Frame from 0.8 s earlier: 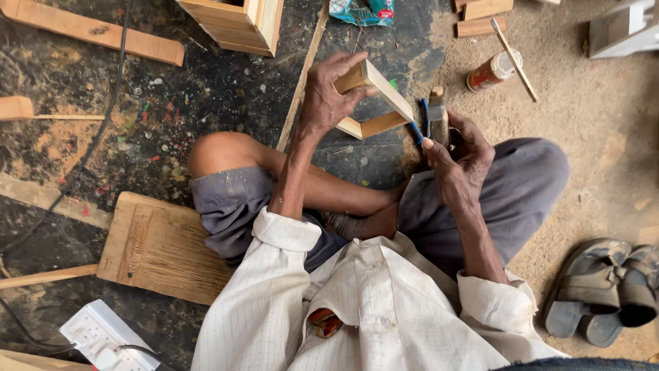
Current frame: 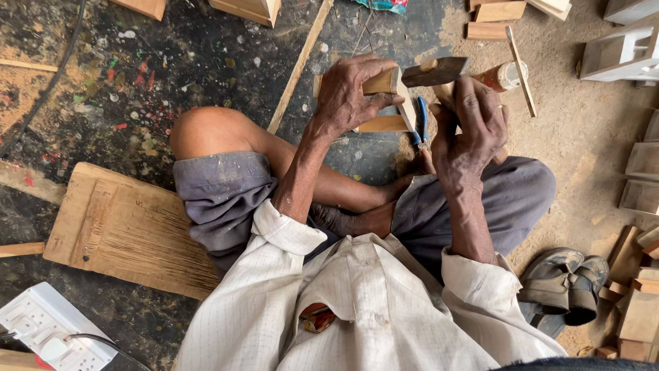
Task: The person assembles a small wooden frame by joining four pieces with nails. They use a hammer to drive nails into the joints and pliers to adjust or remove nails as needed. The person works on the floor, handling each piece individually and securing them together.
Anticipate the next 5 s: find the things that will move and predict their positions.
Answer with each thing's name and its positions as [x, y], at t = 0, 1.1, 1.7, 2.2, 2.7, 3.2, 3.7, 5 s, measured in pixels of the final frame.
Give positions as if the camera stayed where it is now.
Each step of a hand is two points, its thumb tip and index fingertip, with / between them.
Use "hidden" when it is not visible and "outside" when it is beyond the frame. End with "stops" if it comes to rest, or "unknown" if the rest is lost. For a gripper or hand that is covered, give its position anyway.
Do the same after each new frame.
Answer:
small wooden frame: [383, 98] [390, 96] [364, 73] [361, 85] stops
wooden-handled hammer: [445, 91] [452, 100] [368, 147] [396, 146] [429, 110] [434, 95] [440, 114] [367, 151]
left hand: [405, 103]/[394, 64] [388, 89]/[378, 58] [312, 60]/[307, 35] [360, 93]/[366, 58] [365, 91]/[364, 77] [362, 94]/[365, 75] [362, 91]/[360, 75] [352, 56]/[360, 49]
right hand: [436, 97]/[457, 70] [441, 116]/[461, 85] [368, 156]/[367, 138] [394, 164]/[407, 134] [436, 136]/[446, 111] [436, 128]/[446, 98] [434, 145]/[449, 119] [370, 166]/[373, 143]

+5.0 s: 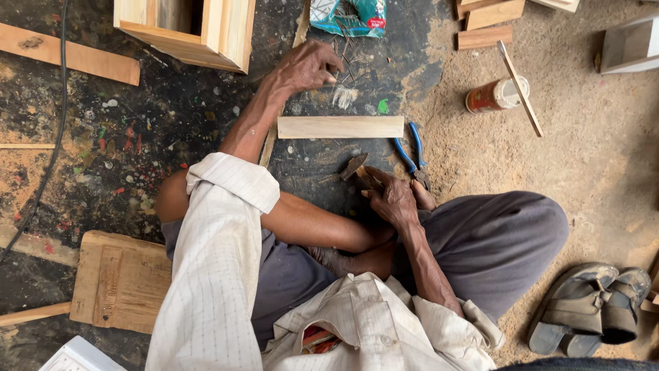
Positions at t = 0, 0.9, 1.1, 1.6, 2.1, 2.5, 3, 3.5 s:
left hand: [338, 77]/[345, 69] [326, 26]/[336, 25] [331, 25]/[347, 20] [338, 37]/[346, 41] [324, 39]/[326, 48] [321, 55]/[326, 55] [316, 48]/[324, 53] [317, 50]/[324, 53]

